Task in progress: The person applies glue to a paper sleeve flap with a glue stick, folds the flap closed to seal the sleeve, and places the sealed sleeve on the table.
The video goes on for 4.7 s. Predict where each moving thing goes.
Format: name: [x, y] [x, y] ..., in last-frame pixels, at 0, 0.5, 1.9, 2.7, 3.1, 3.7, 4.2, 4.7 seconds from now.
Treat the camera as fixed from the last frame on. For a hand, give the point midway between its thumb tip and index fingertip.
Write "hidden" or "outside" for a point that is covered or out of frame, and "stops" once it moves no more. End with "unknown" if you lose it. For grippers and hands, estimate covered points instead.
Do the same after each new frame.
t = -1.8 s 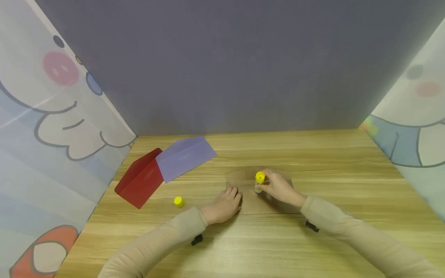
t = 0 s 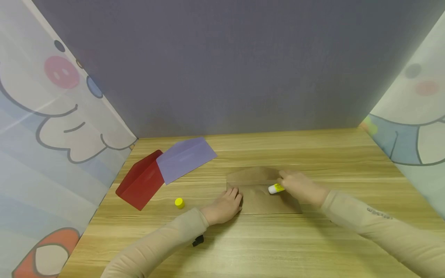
yellow glue stick: [277, 188] [280, 185] [327, 149] [335, 150] stops
right hand: [287, 187] [290, 185] [332, 149] [342, 149] [342, 151] [341, 152] [341, 152] [352, 151]

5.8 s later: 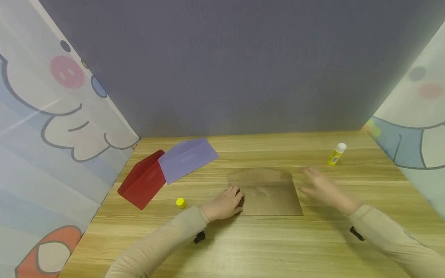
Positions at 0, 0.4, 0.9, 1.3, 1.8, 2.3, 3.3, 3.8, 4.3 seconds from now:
left hand: [243, 206] [243, 205] [242, 201] [242, 190] [242, 190] [243, 195] [243, 200] stops
right hand: [302, 182] [290, 192] [288, 191] [287, 189] [286, 190] [286, 195] [286, 200] [282, 199] [264, 200]

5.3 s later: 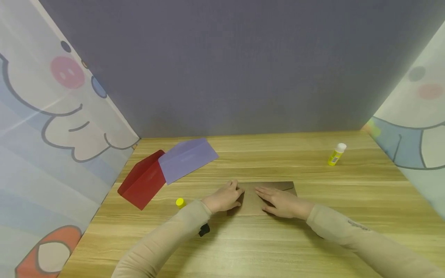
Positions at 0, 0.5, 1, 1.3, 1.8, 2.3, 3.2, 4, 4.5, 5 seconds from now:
left hand: [243, 201] [243, 201] [242, 201] [243, 201] [242, 201] [242, 201] [243, 200] [242, 202] [239, 216] [239, 224]
right hand: [260, 204] [271, 203] [274, 204] [268, 204] [256, 204] [256, 204] [274, 203] [275, 203] [281, 211] [287, 221]

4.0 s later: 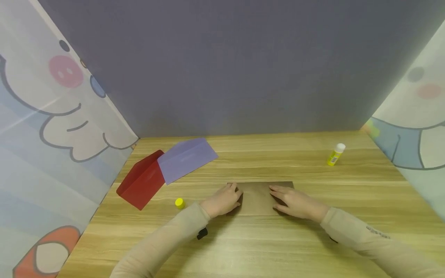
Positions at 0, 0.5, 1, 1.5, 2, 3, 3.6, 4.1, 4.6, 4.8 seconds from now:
brown paper envelope: [263, 198] [262, 199] [262, 198] [262, 196] [263, 186] [263, 164] [261, 154] stops
left hand: [241, 202] [239, 216] [238, 224] [239, 223] [244, 212] [248, 186] [248, 174] [247, 170] [245, 167] [238, 164]
right hand: [274, 203] [280, 211] [287, 221] [287, 218] [287, 209] [283, 180] [280, 167] [279, 164] stops

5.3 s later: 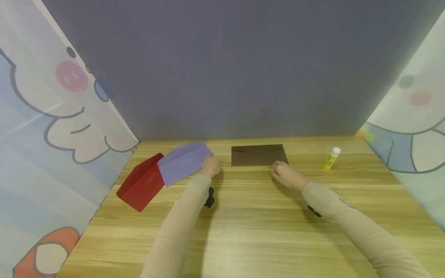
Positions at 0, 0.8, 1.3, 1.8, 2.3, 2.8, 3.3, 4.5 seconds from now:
purple paper envelope: [186, 163] [191, 168] [199, 175] [205, 180] [213, 188] [219, 194] [222, 196] [230, 194]
left hand: [216, 165] [221, 168] [230, 177] [237, 185] [245, 196] [252, 210] [254, 213] [238, 213]
right hand: [272, 173] [271, 176] [271, 179] [271, 182] [267, 187] [260, 184] [256, 172] [256, 189]

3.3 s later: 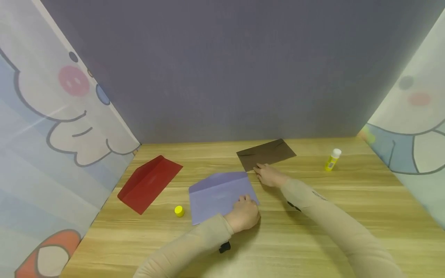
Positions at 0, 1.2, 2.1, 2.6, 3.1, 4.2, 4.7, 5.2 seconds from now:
purple paper envelope: [222, 198] [230, 196] [230, 196] [238, 196] [249, 199] [257, 205] stops
left hand: [255, 215] [238, 215] [214, 212] [222, 213] [231, 214] [238, 220] [238, 210] [238, 205]
right hand: [257, 174] [256, 190] [255, 208] [264, 209] [276, 213] [284, 221] [282, 211] [280, 203]

